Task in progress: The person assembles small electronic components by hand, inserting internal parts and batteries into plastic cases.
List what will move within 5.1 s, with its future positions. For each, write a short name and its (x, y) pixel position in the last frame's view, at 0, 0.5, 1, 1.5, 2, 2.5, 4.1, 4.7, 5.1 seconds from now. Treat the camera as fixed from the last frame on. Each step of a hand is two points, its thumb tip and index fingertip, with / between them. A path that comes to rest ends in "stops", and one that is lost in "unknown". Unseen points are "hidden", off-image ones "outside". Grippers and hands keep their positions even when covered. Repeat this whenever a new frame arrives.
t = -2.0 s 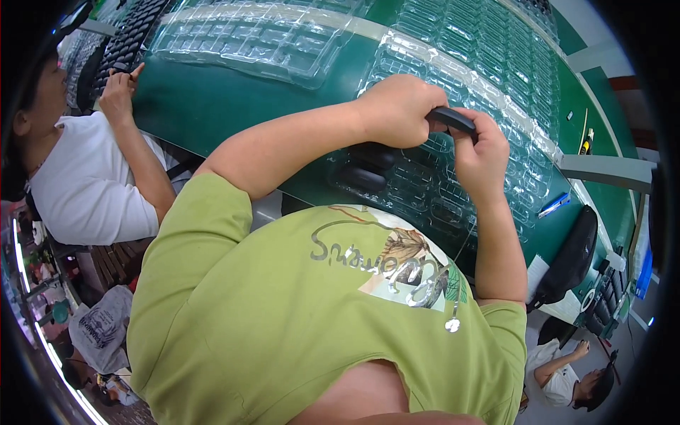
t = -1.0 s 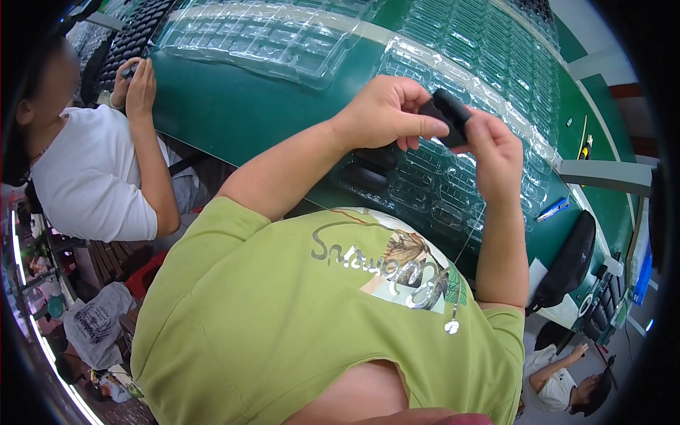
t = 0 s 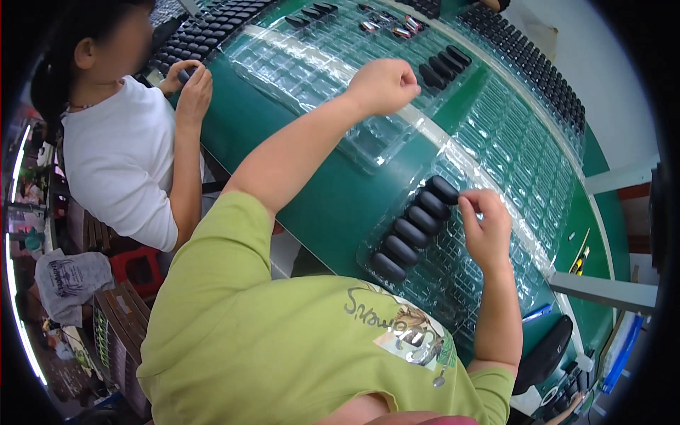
black earbud case shell: (430, 76) (430, 76) (430, 76) (430, 76) (430, 76) (429, 76) (455, 219) (455, 228) (458, 233)
inner module with battery: hidden (405, 27) (426, 29) (476, 187) (478, 219) (472, 210) (471, 224) (470, 233) (473, 238)
left hand: (419, 92)/(411, 88) (395, 29)/(398, 25) (415, 29)/(423, 26) (455, 178)/(474, 182) (441, 143)/(454, 128) (414, 76)/(418, 65) (447, 236)/(485, 193) (450, 252)/(476, 208) (444, 257)/(478, 215)
right hand: (461, 200)/(464, 200) (448, 218)/(454, 215) (454, 217)/(457, 215) (463, 215)/(488, 166) (464, 240)/(487, 194) (461, 229)/(481, 192) (459, 246)/(490, 206) (459, 253)/(487, 212) (460, 256)/(486, 217)

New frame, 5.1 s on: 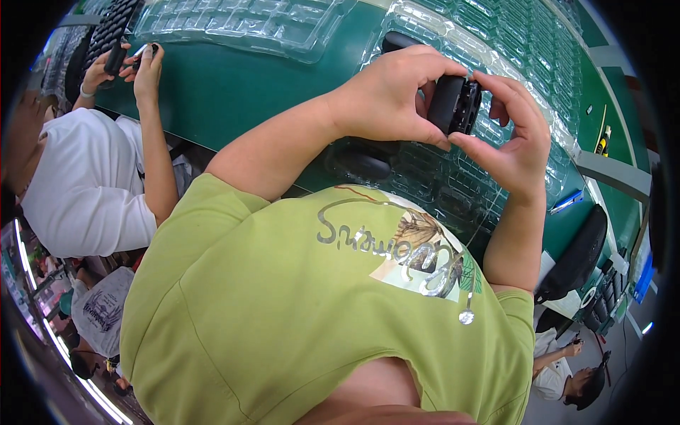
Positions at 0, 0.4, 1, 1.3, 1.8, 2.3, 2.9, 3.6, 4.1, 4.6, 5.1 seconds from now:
black earbud case shell: (444, 104) (446, 102) (444, 114) (446, 114) (448, 111) (443, 111) (444, 114) (447, 119) (447, 120) (445, 121) (465, 79)
inner module with battery: (467, 108) (468, 108) (465, 121) (466, 120) (468, 117) (465, 119) (469, 119) (466, 123) (466, 126) (464, 123) hidden
left hand: (437, 141)/(466, 78) (440, 140)/(462, 79) (434, 144)/(457, 89) (434, 144)/(456, 90) (433, 137)/(464, 86) (433, 143)/(455, 85) (433, 147)/(458, 90) (437, 151)/(455, 94) (433, 147)/(457, 96) (438, 153)/(452, 97) (451, 87)/(449, 56)
right hand: (456, 135)/(478, 77) (460, 139)/(479, 76) (463, 150)/(477, 91) (463, 150)/(476, 91) (461, 144)/(477, 91) (460, 146)/(480, 90) (468, 146)/(486, 89) (458, 151)/(472, 93) (454, 155)/(467, 93) (449, 153)/(461, 93) (461, 109)/(474, 68)

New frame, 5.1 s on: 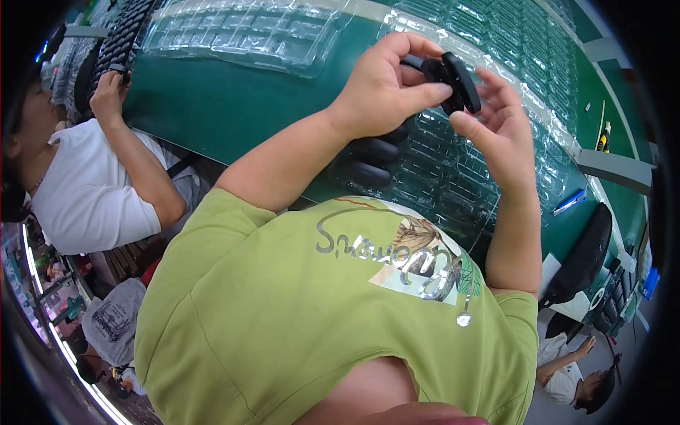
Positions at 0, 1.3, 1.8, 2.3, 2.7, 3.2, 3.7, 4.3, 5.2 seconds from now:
black earbud case shell: (455, 85) (484, 148) (463, 161) (426, 95) (407, 60) (413, 52) stops
inner module with battery: hidden hidden hidden hidden hidden outside outside (444, 90) (455, 90)
left hand: (443, 94)/(440, 64) (465, 164)/(466, 137) (456, 173)/(444, 156) (430, 110)/(422, 87) (352, 12)/(342, 12) outside outside (425, 81)/(430, 61) outside
right hand: (455, 115)/(465, 73) (480, 143)/(473, 129) (489, 137)/(476, 126) (449, 93)/(447, 79) (429, 63)/(428, 54) (441, 81)/(441, 68) (450, 74)/(448, 61) (431, 120)/(456, 56) (448, 114)/(466, 64)

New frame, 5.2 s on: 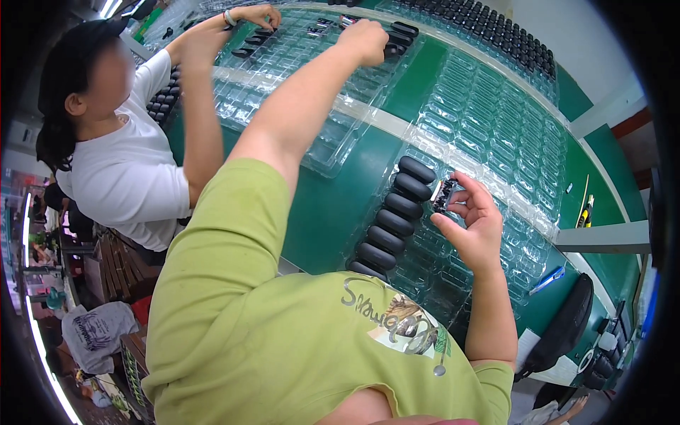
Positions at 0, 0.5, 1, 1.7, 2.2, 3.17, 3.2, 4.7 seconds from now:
inner module with battery: (444, 195) (471, 189) (456, 202) (448, 214) (450, 223) (448, 223) (448, 223) (446, 228)
black earbud case shell: (391, 49) (433, 192) (424, 191) (429, 211) (432, 221) stops
left hand: (375, 50)/(377, 47) (438, 205)/(430, 195) (419, 215)/(436, 169) (422, 233)/(447, 187) (423, 246)/(444, 200) stops
right hand: (436, 216)/(456, 172) (495, 201)/(460, 167) (449, 227)/(472, 170) (442, 235)/(457, 187) (445, 247)/(459, 200) (440, 248)/(459, 198) (440, 248)/(459, 198) (434, 253)/(450, 201)

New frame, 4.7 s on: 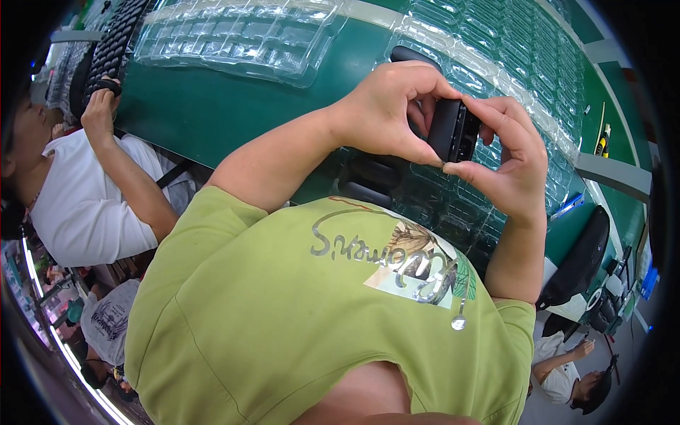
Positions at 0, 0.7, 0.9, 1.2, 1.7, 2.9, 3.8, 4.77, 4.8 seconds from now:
inner module with battery: (464, 136) (465, 134) (465, 136) (462, 128) (462, 121) (489, 126) (488, 121) (492, 132) (493, 135)
black earbud case shell: (445, 129) (444, 129) (442, 130) (442, 123) (440, 116) (440, 134) (439, 110) (445, 125) (443, 128)
left hand: (433, 161)/(454, 104) (433, 160)/(455, 104) (431, 162)/(456, 104) (434, 152)/(454, 97) (430, 145)/(449, 91) (418, 160)/(457, 97) (403, 129)/(455, 74) (406, 159)/(459, 80) (406, 164)/(459, 82)
right hand: (450, 168)/(467, 101) (458, 166)/(470, 105) (459, 165)/(473, 105) (455, 156)/(474, 102) (457, 151)/(475, 97) (521, 144)/(474, 85) (476, 127)/(475, 101) (472, 128)/(480, 113) (471, 129)/(480, 114)

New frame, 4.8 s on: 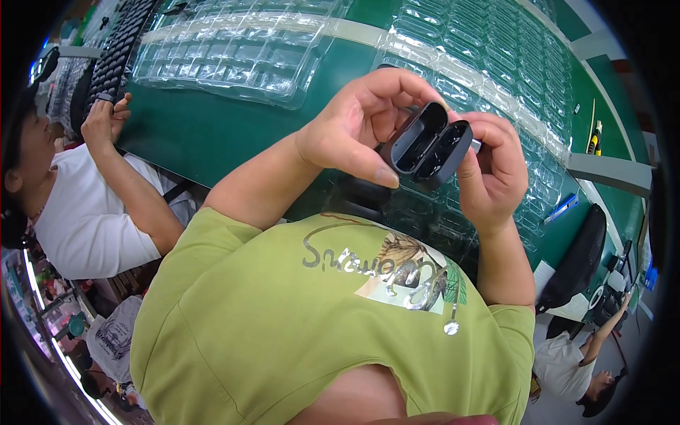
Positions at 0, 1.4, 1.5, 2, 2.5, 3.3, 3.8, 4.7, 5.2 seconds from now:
inner module with battery: (475, 146) (455, 126) (454, 128) (458, 138) (457, 143) (452, 152) (449, 146) (451, 159) (450, 152)
black earbud case shell: (425, 143) (412, 143) (405, 134) (401, 135) (424, 143) (430, 152) stops
left hand: (388, 182)/(439, 98) (362, 156)/(440, 121) (350, 140)/(438, 116) (357, 139)/(439, 119) (418, 171)/(428, 113) (422, 180)/(439, 126) stops
right hand: (454, 142)/(462, 127) (451, 156)/(493, 91) (456, 162)/(481, 89) (459, 179)/(467, 101) (453, 178)/(474, 106) (447, 183)/(459, 121) (448, 177)/(462, 114) (450, 186)/(456, 128) (444, 186)/(454, 122)

